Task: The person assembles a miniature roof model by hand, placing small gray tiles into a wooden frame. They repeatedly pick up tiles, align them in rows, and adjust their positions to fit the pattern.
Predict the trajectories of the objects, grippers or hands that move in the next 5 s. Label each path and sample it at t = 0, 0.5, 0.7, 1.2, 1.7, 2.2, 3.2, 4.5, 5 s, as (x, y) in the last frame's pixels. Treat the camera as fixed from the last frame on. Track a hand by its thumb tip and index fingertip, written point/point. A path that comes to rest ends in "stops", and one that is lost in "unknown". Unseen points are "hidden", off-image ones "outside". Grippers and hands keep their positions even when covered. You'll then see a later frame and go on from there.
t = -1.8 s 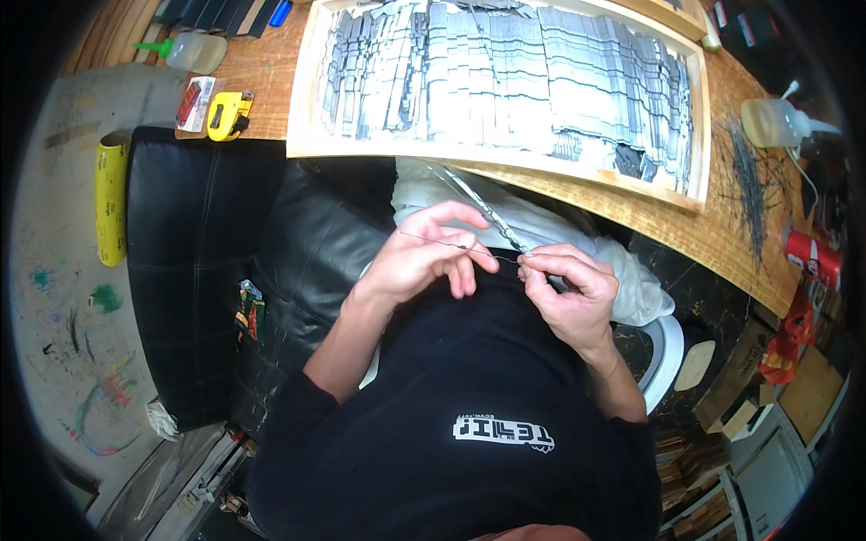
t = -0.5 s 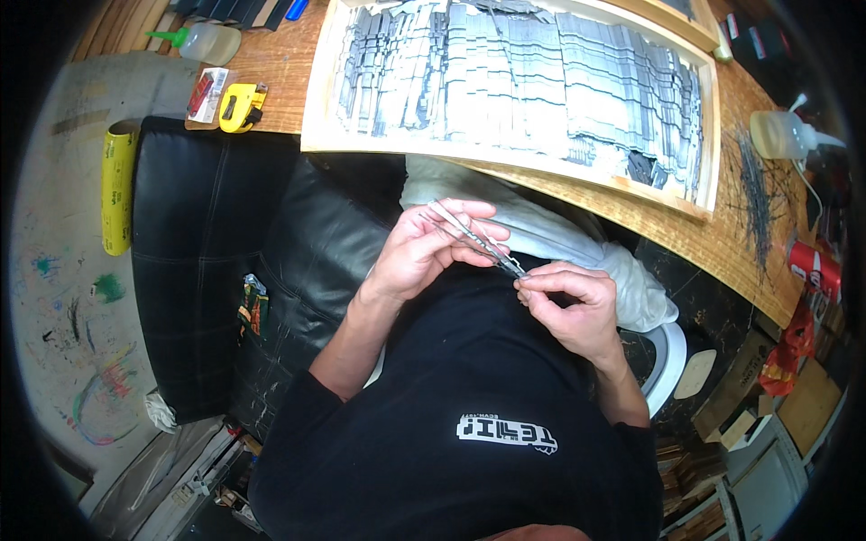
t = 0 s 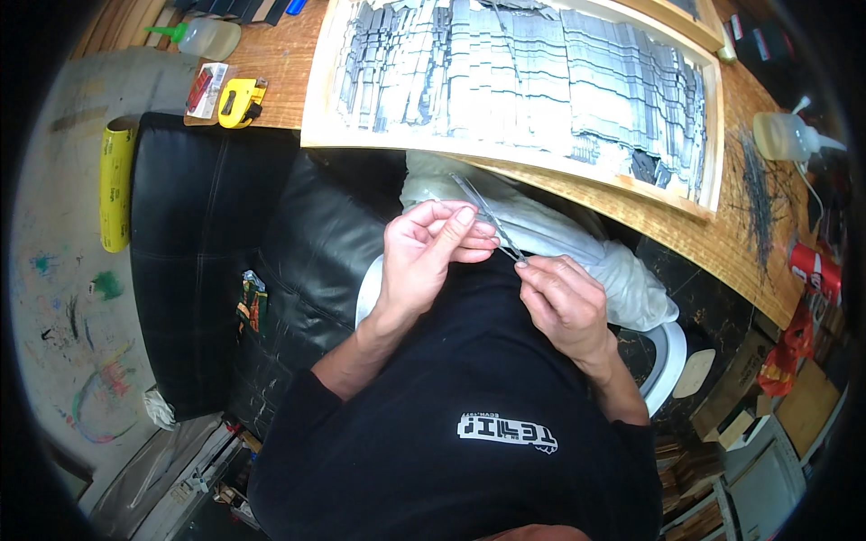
bundle of thin gray tile strips: (490, 219) (507, 242) (515, 248) (598, 198) (527, 191) (562, 207) (572, 200) (578, 192) (535, 114)
single thin gray tile strip: (484, 237) (392, 200) (296, 65) (435, 45) hidden hidden hidden hidden hidden
left hand: (460, 212)/(476, 210) (377, 180)/(393, 152) (299, 53)/(311, 31) (428, 32)/(425, 33) (526, 159)/(540, 138) (557, 149)/(575, 140) (568, 141)/(578, 123) (587, 172)/(588, 137) (541, 98)/(544, 67)
right hand: (526, 282)/(524, 268) (551, 295)/(546, 287) (561, 302)/(555, 295) (598, 274)/(605, 265) (542, 294)/(544, 269) (564, 291)/(577, 269) (564, 266)/(587, 249) (569, 277)/(577, 212) (591, 303)/(603, 238)

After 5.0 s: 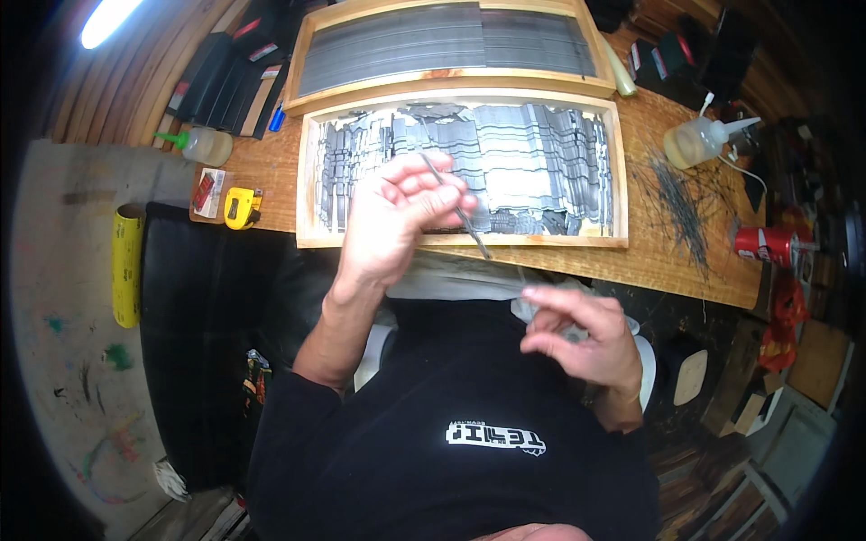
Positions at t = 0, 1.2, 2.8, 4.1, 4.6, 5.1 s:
bundle of thin gray tile strips: (456, 207) (497, 252) hidden hidden hidden hidden
left hand: (457, 196)/(459, 168) (506, 247)/(517, 256) (561, 153)/(566, 147) (536, 140)/(541, 139) (486, 122)/(510, 118) (562, 146)/(578, 141)
right hand: (525, 335)/(519, 286) (511, 319)/(515, 300) (647, 224)/(648, 216) unknown

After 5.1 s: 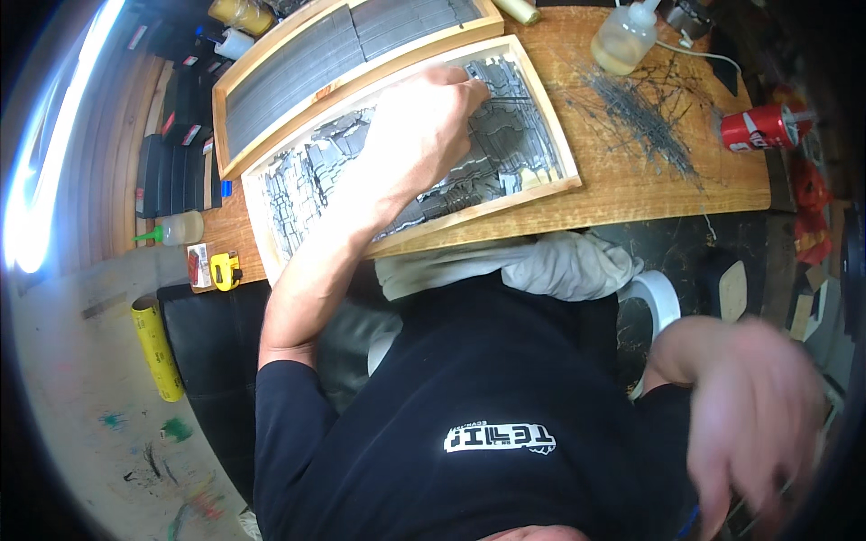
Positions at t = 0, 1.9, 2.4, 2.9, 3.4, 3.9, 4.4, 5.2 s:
bundle of thin gray tile strips: hidden hidden (520, 247) (525, 246) (523, 231) (513, 151) (505, 147) (515, 142)
left hand: (460, 109)/(476, 97) (416, 156)/(422, 143) (499, 269)/(505, 255) (507, 284)/(509, 260) (495, 247)/(505, 230) (486, 169)/(494, 158) (475, 166)/(483, 155) (491, 157)/(495, 155)

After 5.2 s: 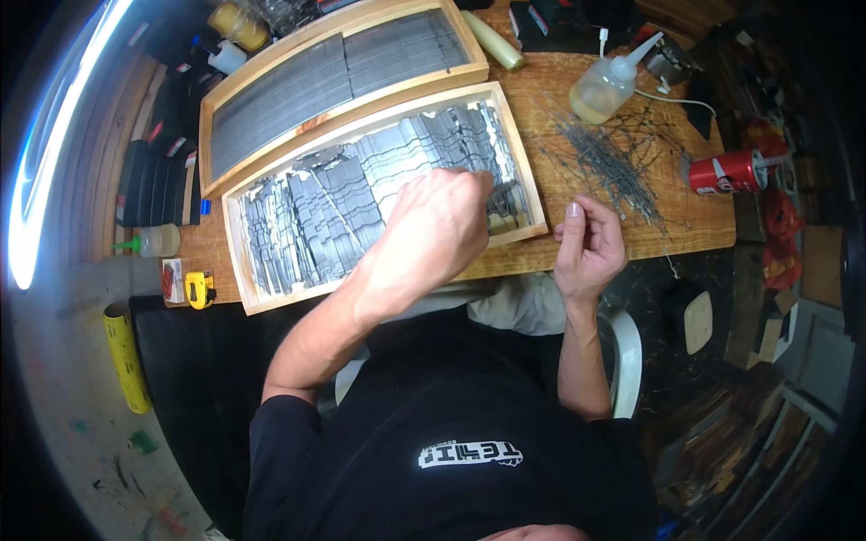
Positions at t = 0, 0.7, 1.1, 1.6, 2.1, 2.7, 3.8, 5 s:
bundle of thin gray tile strips: (498, 188) (492, 184) (492, 183) (492, 181) (480, 180) (476, 184) (372, 210) (496, 187)
left hand: (474, 200)/(478, 198) (466, 193)/(473, 185) (468, 191)/(476, 188) (469, 186)/(475, 184) (455, 185)/(462, 184) (452, 191)/(457, 187) (361, 216)/(367, 202) (470, 196)/(477, 188)
right hand: (571, 206)/(575, 198) (568, 207)/(572, 198) (568, 208)/(572, 199) (552, 206)/(560, 191) (524, 213)/(539, 197) (508, 195)/(517, 202) (465, 229)/(481, 247) (548, 210)/(554, 205)

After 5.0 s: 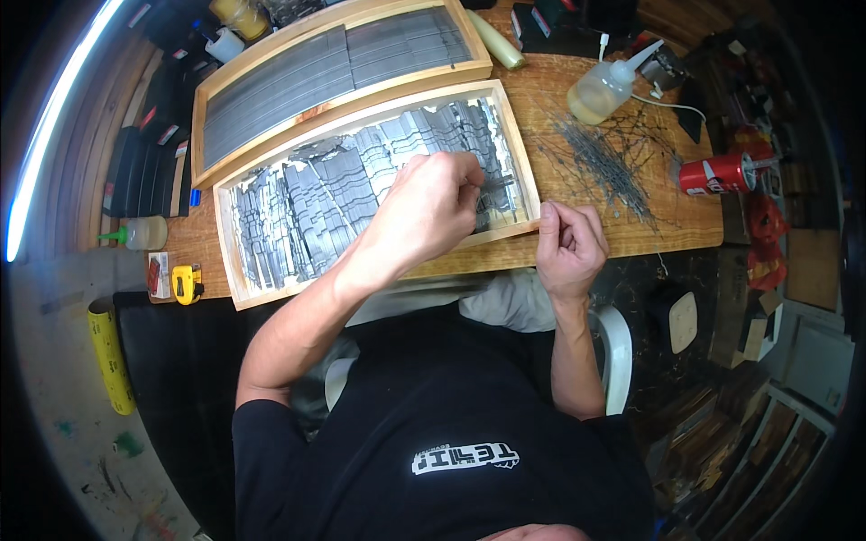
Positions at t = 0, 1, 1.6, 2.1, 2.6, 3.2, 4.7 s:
bundle of thin gray tile strips: (495, 183) (493, 175) (492, 171) (487, 179) (514, 227) (487, 286) (422, 318)
left hand: (470, 191)/(475, 183) (467, 167)/(475, 165) (465, 168)/(472, 167) (452, 174)/(463, 173) (485, 232)/(495, 223) (461, 315)/(470, 292) (404, 292)/(411, 276)
right hand: (544, 206)/(550, 202) (545, 205)/(550, 203) (516, 207)/(536, 180) (558, 172)/(563, 163) (555, 240)/(551, 232) (514, 273)/(518, 240) (469, 350)/(468, 343)

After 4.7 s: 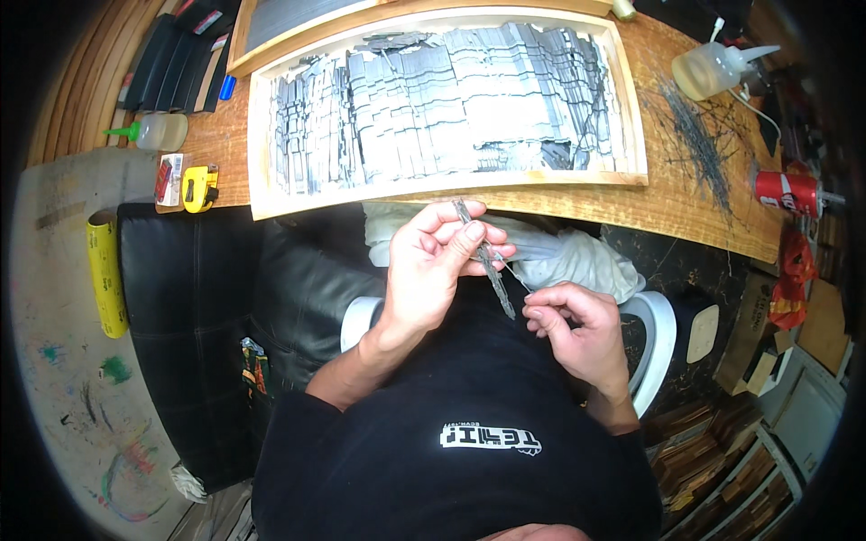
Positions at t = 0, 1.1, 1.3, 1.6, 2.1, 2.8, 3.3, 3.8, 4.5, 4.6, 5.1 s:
bundle of thin gray tile strips: (486, 260) (479, 258) (479, 261) (476, 254) (494, 267) (478, 267) (441, 256) (465, 259) (466, 214) stops
left hand: (471, 224)/(480, 209) (457, 230)/(460, 209) (459, 233)/(461, 210) (463, 233)/(466, 206) (487, 243)/(500, 228) (484, 268)/(483, 229) (416, 224)/(422, 206) (455, 248)/(466, 228) (470, 214)/(478, 196) stops
right hand: (530, 309)/(531, 300) (523, 296)/(515, 278) (516, 311)/(509, 290) (514, 311)/(515, 289) (512, 341)/(511, 321) (502, 345)/(485, 296) (522, 352)/(503, 315) (511, 342)/(490, 321) (632, 123)/(650, 125) (629, 121)/(648, 125) (636, 125)/(646, 127)

